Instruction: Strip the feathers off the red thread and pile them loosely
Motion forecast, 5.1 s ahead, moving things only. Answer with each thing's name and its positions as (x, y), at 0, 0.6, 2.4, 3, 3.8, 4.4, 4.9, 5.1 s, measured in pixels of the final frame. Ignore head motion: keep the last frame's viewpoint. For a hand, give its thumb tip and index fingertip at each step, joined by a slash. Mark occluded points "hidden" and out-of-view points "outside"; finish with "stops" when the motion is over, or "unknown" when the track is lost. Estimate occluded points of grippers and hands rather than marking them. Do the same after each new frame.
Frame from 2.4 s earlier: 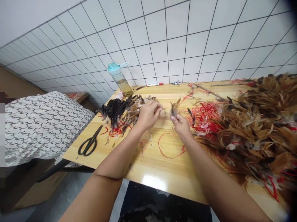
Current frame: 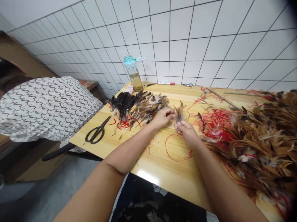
small bunch of brown feathers: (179, 114) (184, 114) (184, 115) (180, 116) (187, 114) (191, 115) (189, 114) (187, 115)
left hand: (175, 116)/(174, 117) (181, 117)/(179, 115) (163, 117)/(164, 118) (172, 121)/(172, 123) (167, 114)/(168, 116) (173, 122)/(177, 122) (175, 122)/(176, 125) (172, 121)/(174, 122)
right hand: (176, 122)/(176, 128) (181, 118)/(181, 124) (179, 120)/(177, 126) (177, 123)/(176, 128) (180, 118)/(180, 123) (185, 116)/(184, 122) (183, 119)/(181, 123) (183, 120)/(180, 124)

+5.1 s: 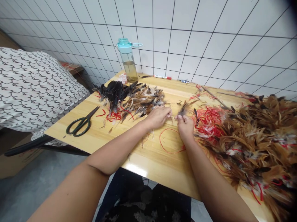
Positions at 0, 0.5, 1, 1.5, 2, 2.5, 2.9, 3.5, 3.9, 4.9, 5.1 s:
small bunch of brown feathers: (183, 110) (174, 112) (184, 109) (178, 110) (178, 110) (182, 109) (176, 111) (176, 110) (176, 110) (171, 110) (171, 109)
left hand: (168, 115)/(170, 117) (169, 117)/(169, 119) (163, 109)/(166, 107) (169, 112)/(173, 112) (172, 117)/(171, 116) (166, 109)/(166, 110) (173, 115)/(168, 115) (172, 115)/(170, 115) (175, 117)/(171, 121) (174, 115)/(169, 116) (174, 117)/(170, 117)
right hand: (179, 115)/(175, 119) (170, 120)/(171, 125) (178, 113)/(176, 119) (175, 116)/(173, 121) (176, 116)/(174, 121) (178, 114)/(175, 120) (173, 116)/(174, 123) (171, 117)/(171, 123) (170, 118)/(170, 123) stops

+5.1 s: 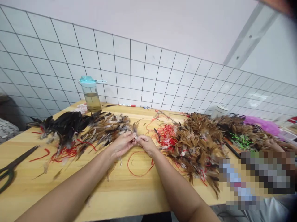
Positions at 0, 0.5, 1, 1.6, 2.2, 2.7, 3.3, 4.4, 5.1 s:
small bunch of brown feathers: (135, 129) (137, 131) (140, 133) (139, 134) (139, 132) (139, 129) (146, 125) hidden (149, 125)
left hand: (138, 135)/(135, 137) (139, 136)/(135, 138) (143, 140)/(137, 141) (142, 139)/(136, 141) (139, 138)/(137, 141) (136, 136)/(135, 133) (124, 128)/(125, 129) (136, 130)/(137, 129) (132, 127)/(134, 127)

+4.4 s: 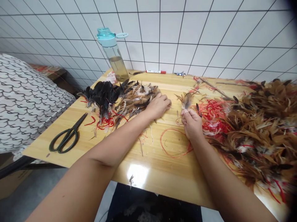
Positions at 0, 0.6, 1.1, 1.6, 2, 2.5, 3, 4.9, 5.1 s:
small bunch of brown feathers: hidden (189, 102) (187, 102) (182, 102) (179, 105) (176, 107) (175, 107) (183, 105) (180, 105)
left hand: (169, 106)/(169, 105) (163, 102)/(166, 103) (157, 111)/(159, 112) (158, 108)/(158, 109) (163, 111)/(160, 111) (169, 113)/(164, 114) (172, 114)/(167, 115) (174, 122)/(173, 124) (169, 118)/(169, 120)

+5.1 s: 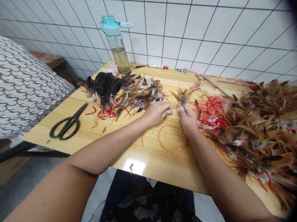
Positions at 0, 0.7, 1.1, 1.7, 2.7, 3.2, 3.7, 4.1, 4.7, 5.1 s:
small bunch of brown feathers: (182, 99) (173, 103) (174, 104) (175, 103) (172, 104) (178, 101) (176, 101) stops
left hand: (171, 111)/(170, 113) (170, 110)/(169, 112) (172, 112)/(170, 114) (172, 112)/(172, 113) (173, 111)/(168, 111) (153, 113)/(157, 114) (165, 107)/(165, 105) (170, 109)/(169, 108) (173, 111)/(170, 110) (173, 112)/(169, 109)
right hand: (178, 107)/(178, 112) (173, 111)/(171, 115) (171, 112)/(173, 117) (173, 112)/(173, 116) (169, 113)/(170, 118) (173, 109)/(174, 113) (174, 110)/(173, 114) (173, 111)/(172, 116) stops

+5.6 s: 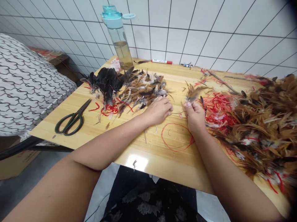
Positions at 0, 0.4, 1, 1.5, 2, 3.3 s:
small bunch of brown feathers: (184, 97) (187, 96) (179, 100) (177, 100) (181, 98) (175, 101)
left hand: (170, 112)/(170, 112) (163, 107)/(167, 109) (166, 102)/(166, 103) (170, 101)/(169, 101) (173, 108)/(172, 109) (178, 110)/(172, 107)

